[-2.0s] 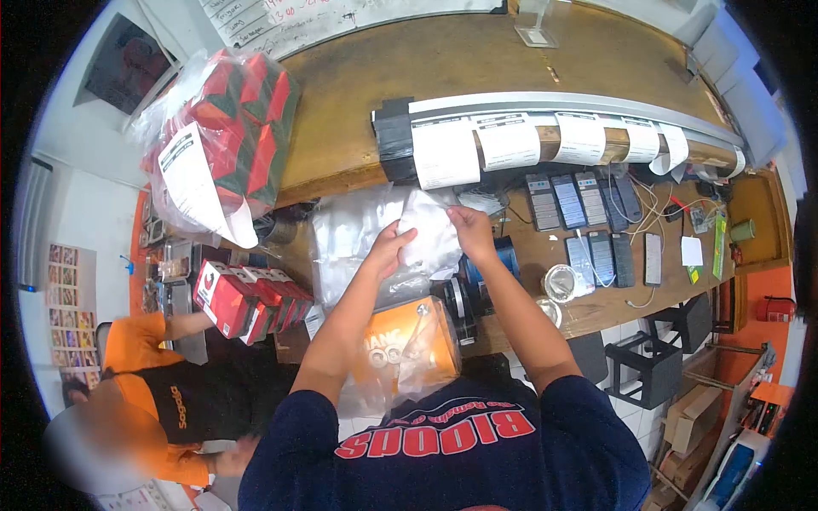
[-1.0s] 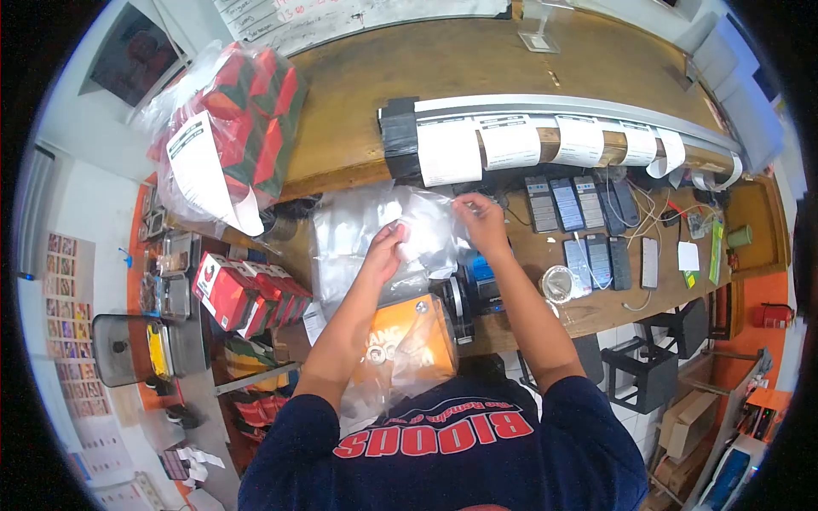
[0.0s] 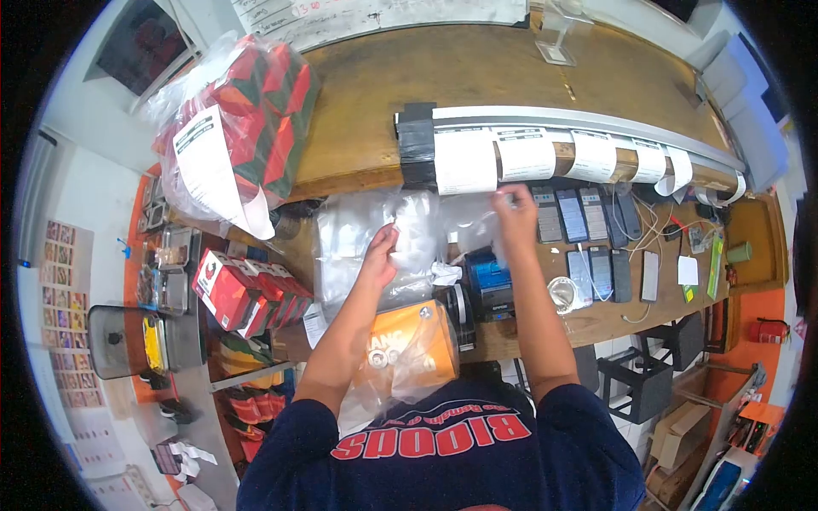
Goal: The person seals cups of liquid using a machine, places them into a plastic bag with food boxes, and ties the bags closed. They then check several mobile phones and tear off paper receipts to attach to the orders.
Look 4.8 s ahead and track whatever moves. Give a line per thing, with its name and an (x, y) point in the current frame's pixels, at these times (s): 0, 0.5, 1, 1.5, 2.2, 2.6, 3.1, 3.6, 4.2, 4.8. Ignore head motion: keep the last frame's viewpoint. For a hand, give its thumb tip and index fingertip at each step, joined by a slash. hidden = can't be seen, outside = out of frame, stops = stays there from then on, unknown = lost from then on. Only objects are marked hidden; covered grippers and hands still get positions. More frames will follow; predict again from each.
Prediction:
orange and navy food boxes in a clear plastic bag: (405, 349) (405, 349) (405, 349) (405, 349) (405, 349) (405, 349) (398, 347) (381, 359) (385, 354) (404, 356)
small crumpled clear plastic bag: (473, 224) (462, 258) (461, 241) (504, 215) (509, 228) (493, 373) (395, 372) (313, 369) hidden hidden
left hand: (393, 231)/(398, 223) (384, 226)/(406, 220) (412, 231)/(412, 224) (414, 226)/(402, 221) (485, 257)/(486, 242) (383, 427)/(350, 376) (353, 408)/(350, 399) (286, 414)/(272, 402) (309, 429)/(290, 421) (300, 439)/(278, 426)
right hand: (495, 193)/(498, 198) (442, 227)/(438, 220) (457, 209)/(461, 212) (522, 189)/(525, 192) (518, 210)/(524, 195) (515, 332)/(493, 324) (397, 371)/(387, 366) (326, 378)/(319, 373) (301, 386)/(301, 378) (447, 386)/(452, 366)

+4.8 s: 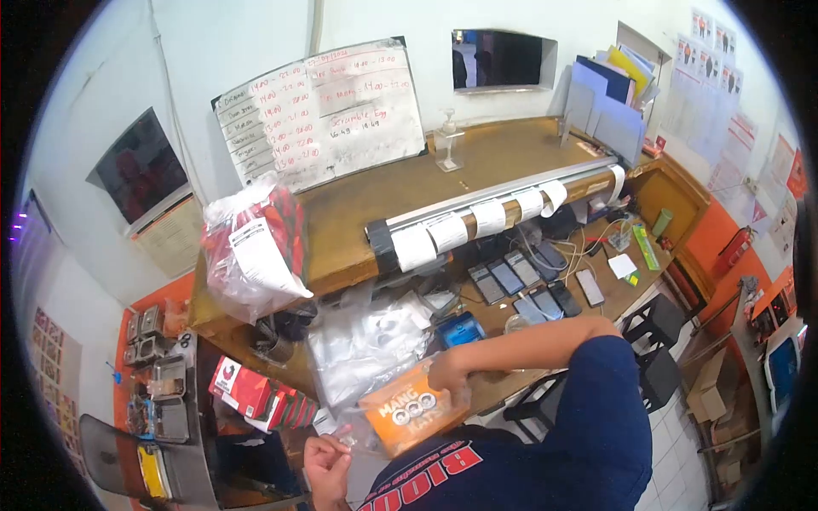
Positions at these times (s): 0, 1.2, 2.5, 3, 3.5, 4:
left hand: (350, 458)/(328, 449) (379, 431)/(367, 407) (391, 405)/(375, 388) (410, 393)/(391, 373) (407, 392)/(404, 395) (406, 382)/(400, 381)
right hand: (456, 402)/(454, 389) (422, 378)/(421, 371) (401, 411)/(397, 406) (377, 409)/(376, 401) (436, 293)/(437, 291) (434, 286)/(438, 286)

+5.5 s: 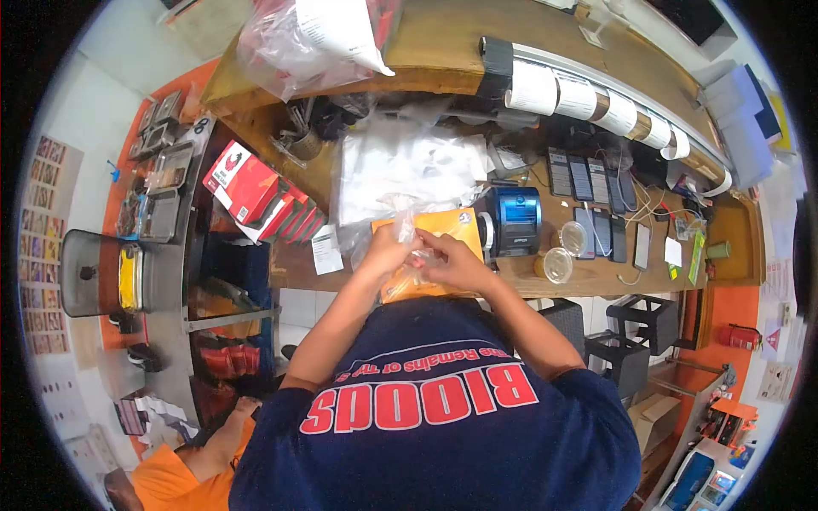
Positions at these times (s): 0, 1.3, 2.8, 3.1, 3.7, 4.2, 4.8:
right hand: (424, 263)/(419, 230) (436, 245)/(435, 223) (432, 248)/(432, 229) (430, 249)/(429, 231) (425, 246)/(427, 239) (435, 240)/(434, 236) (434, 244)/(430, 238)

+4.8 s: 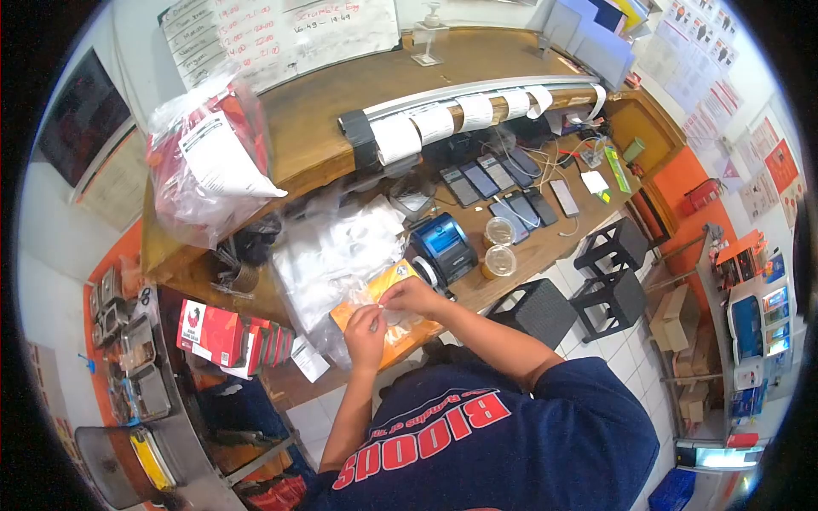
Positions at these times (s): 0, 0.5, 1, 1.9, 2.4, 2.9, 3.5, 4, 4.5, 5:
orange and navy food boxes in a clear plastic bag: (386, 316) (387, 317) (390, 318) (399, 306) (393, 311) stops
white paper receipt: hidden hidden outside (499, 30) (511, 37) (501, 158) (494, 311) (466, 335) (472, 331) (474, 325)
left hand: (380, 316)/(379, 310) (382, 318)/(382, 311) (384, 317)/(382, 312) (408, 305)/(403, 300) (481, 195)/(479, 184) (467, 174)/(456, 162) (484, 310)/(483, 304) (458, 329)/(448, 319) (465, 325)/(464, 316) (456, 307)/(456, 316)
right hand: (387, 305)/(382, 302) (386, 309)/(383, 305) (386, 310)/(380, 303) (513, 38)/(525, 36) (509, 38)/(510, 39) (526, 172)/(517, 142) (487, 307)/(482, 306) (451, 294)/(447, 292) (482, 327)/(484, 329) (488, 339)/(491, 339)

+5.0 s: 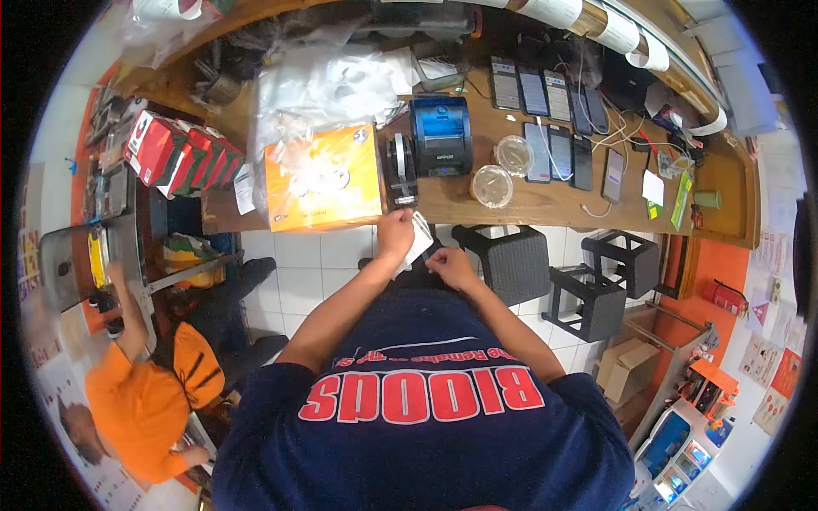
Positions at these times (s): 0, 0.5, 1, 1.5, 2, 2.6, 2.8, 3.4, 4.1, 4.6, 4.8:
orange and navy food boxes in a clear plastic bag: (322, 178) (322, 178) (322, 178) (338, 169) (347, 169) (318, 166) (334, 157) (313, 143) outside hidden hidden
white paper receipt: (417, 239) (364, 232) (343, 206) (343, 206) (343, 206) hidden hidden hidden hidden hidden hidden
left hand: (412, 208)/(408, 216) (340, 218)/(339, 217) (280, 220)/(265, 222) (313, 151)/(300, 146) (277, 138)/(274, 139) (183, 144)/(184, 142) (147, 133)/(151, 132) (60, 144)/(64, 129) unknown
right hand: (425, 263)/(431, 264) (389, 217)/(402, 220) (391, 189)/(406, 190) (555, 128)/(561, 108) (565, 132)/(575, 119) (551, 117)/(559, 99) (530, 117)/(535, 95) (528, 108)/(533, 89) (607, 95)/(577, 43) (693, 45)/(701, 52) (693, 38)/(697, 46)

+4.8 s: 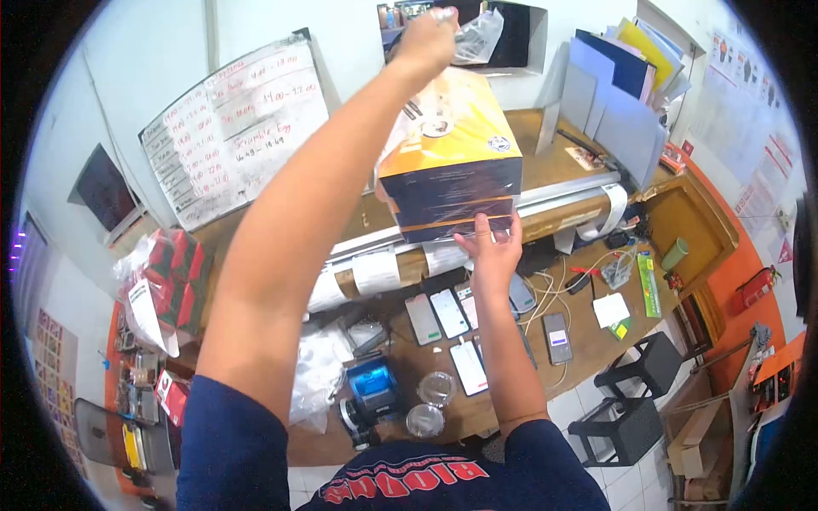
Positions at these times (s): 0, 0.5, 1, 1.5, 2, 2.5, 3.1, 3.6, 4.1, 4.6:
orange and navy food boxes in a clear plastic bag: (450, 151) (476, 180) hidden hidden hidden hidden hidden hidden hidden hidden
left hand: (455, 17)/(457, 30) (488, 114)/(482, 98) unknown
right hand: (479, 216)/(505, 202) (495, 172)/(503, 173) unknown

